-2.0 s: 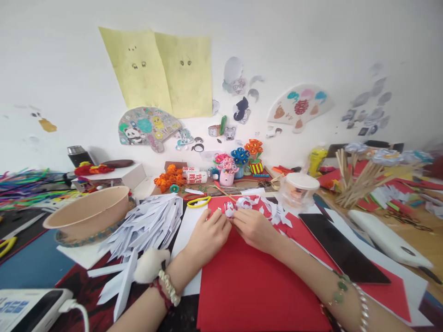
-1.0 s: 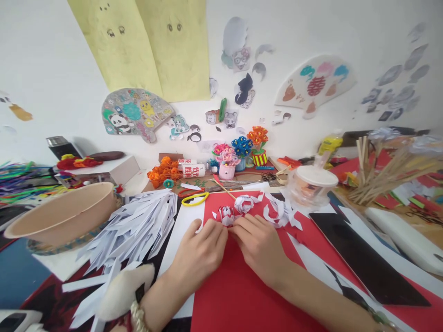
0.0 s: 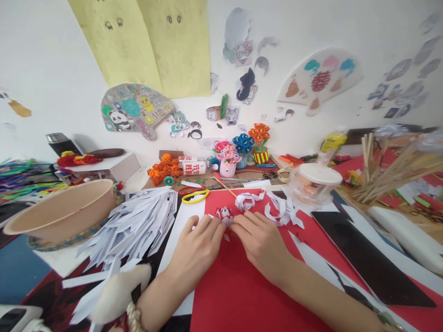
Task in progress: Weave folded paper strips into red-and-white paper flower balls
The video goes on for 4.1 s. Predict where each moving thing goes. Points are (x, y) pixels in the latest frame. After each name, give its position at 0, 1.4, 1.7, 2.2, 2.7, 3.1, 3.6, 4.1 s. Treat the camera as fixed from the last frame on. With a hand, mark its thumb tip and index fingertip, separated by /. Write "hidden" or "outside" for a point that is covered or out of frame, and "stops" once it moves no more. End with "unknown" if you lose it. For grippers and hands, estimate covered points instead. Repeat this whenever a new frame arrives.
red-and-white woven paper flower ball: (224, 217) (226, 220) (225, 223) (225, 224) (225, 225) (224, 226) (220, 230) (222, 230)
left hand: (216, 230)/(223, 231) (217, 234)/(226, 239) (219, 237)/(225, 245) (215, 234)/(228, 243) (220, 232)/(224, 237) (223, 233)/(226, 235) (226, 241)/(230, 248) (223, 237)/(228, 247)
right hand: (242, 226)/(232, 236) (242, 228)/(235, 244) (240, 230)/(232, 244) (235, 231)/(230, 244) (238, 227)/(232, 239) (239, 226)/(231, 236) (224, 226)/(214, 217) (223, 229)/(215, 220)

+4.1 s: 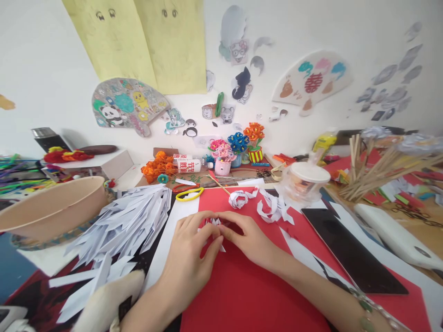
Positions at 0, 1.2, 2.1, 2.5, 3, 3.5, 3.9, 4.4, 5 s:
red-and-white woven paper flower ball: (214, 227) (228, 230) (225, 224) (217, 230) (217, 223) (214, 230) (217, 219) (216, 223) (215, 226)
left hand: (215, 234)/(220, 244) (222, 235)/(222, 245) (216, 229)/(218, 233) (216, 225)/(215, 229) (215, 227)/(215, 234) (211, 230)/(215, 239) (213, 230)/(216, 229) (214, 231)/(217, 234) (212, 230)/(217, 238)
right hand: (215, 226)/(207, 217) (224, 218)/(220, 213) (228, 205)/(217, 214) (224, 225)/(221, 220) (221, 234)/(225, 231) (220, 243)/(225, 241) (225, 228)/(224, 235) (226, 231)/(224, 240) (222, 236)/(221, 244)

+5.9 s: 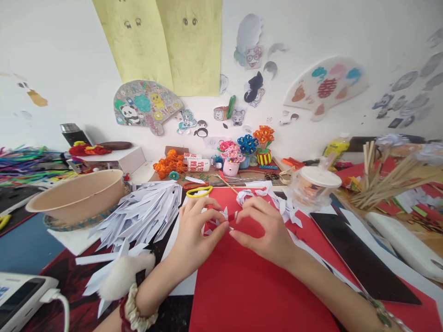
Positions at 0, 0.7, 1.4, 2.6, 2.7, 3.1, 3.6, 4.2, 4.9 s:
red-and-white woven paper flower ball: (219, 219) (221, 221) (225, 222) (237, 230) (238, 230) (241, 240) (250, 231) (245, 231) (242, 230)
left hand: (225, 221)/(226, 227) (226, 218)/(225, 229) (225, 213)/(223, 224) (235, 230)/(232, 237) (235, 229)/(231, 239) (239, 232)/(234, 236) (242, 251)/(236, 234) (237, 254)/(250, 254) (242, 243)/(247, 248)
right hand: (230, 228)/(237, 224) (236, 231)/(237, 243) (237, 228)/(239, 238) (241, 224)/(232, 215) (241, 228)/(232, 218) (243, 239)/(233, 227) (258, 236)/(251, 180) (253, 222)/(232, 190) (246, 221)/(225, 205)

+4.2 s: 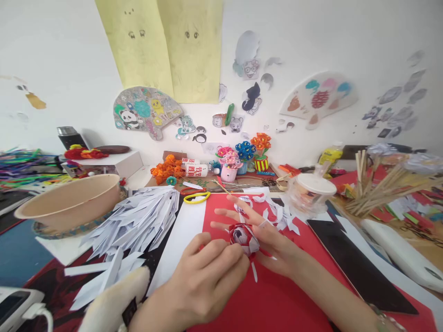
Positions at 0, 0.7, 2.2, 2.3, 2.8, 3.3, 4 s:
red-and-white woven paper flower ball: (243, 240) (240, 239) (213, 227) (218, 227) (222, 232) stops
left hand: (236, 264)/(249, 264) (240, 253)/(246, 258) (217, 221)/(219, 231) (218, 223)/(220, 232) (215, 220)/(220, 236) (222, 226)/(222, 235) (225, 223)/(223, 231)
right hand: (252, 231)/(230, 197) (244, 230)/(223, 212) (230, 245)/(240, 240) (232, 237)/(233, 241) (238, 235)/(235, 247) stops

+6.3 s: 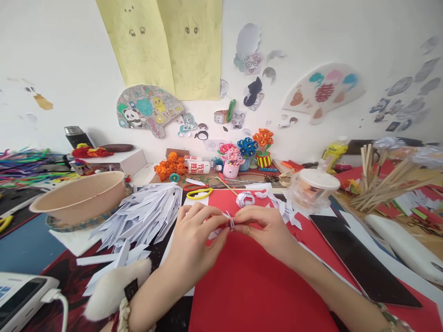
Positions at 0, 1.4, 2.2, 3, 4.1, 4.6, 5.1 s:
red-and-white woven paper flower ball: (225, 224) (223, 215) (224, 216) (224, 214) (229, 216) (228, 217) (224, 219)
left hand: (225, 226)/(231, 225) (222, 233)/(229, 235) (225, 237)/(224, 241) (221, 228)/(226, 230) (226, 227)/(231, 228) (229, 221)/(226, 225) (230, 222)/(229, 225)
right hand: (233, 227)/(230, 227) (238, 229)/(237, 243) (235, 230)/(230, 237) (238, 227)/(228, 232) (248, 219)/(239, 230) (240, 218)/(239, 223) (237, 224)/(238, 229)

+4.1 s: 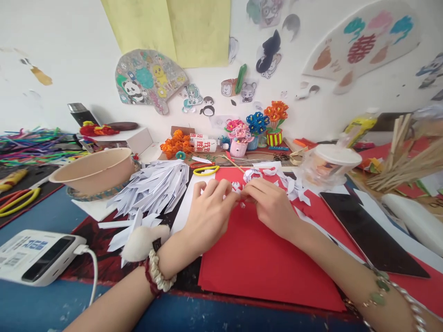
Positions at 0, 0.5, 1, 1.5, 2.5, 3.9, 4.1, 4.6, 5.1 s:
red-and-white woven paper flower ball: (235, 190) (234, 191) (230, 193) (227, 200) (239, 196) (241, 193) (239, 193) (238, 194) (232, 188)
left hand: (232, 200)/(237, 201) (235, 195)/(232, 198) (236, 195)/(235, 198) (232, 196)/(234, 201) (243, 199)/(243, 202) (240, 200)/(239, 204) (239, 201)/(241, 208) (238, 197)/(239, 205) (230, 190)/(232, 198)
right hand: (254, 193)/(244, 203) (246, 192)/(245, 197) (243, 197)/(244, 202) (242, 203)/(242, 212) (245, 181)/(240, 189) (241, 189)/(240, 182) (240, 193)/(240, 181) (241, 192)/(240, 181) (238, 193)/(257, 175)

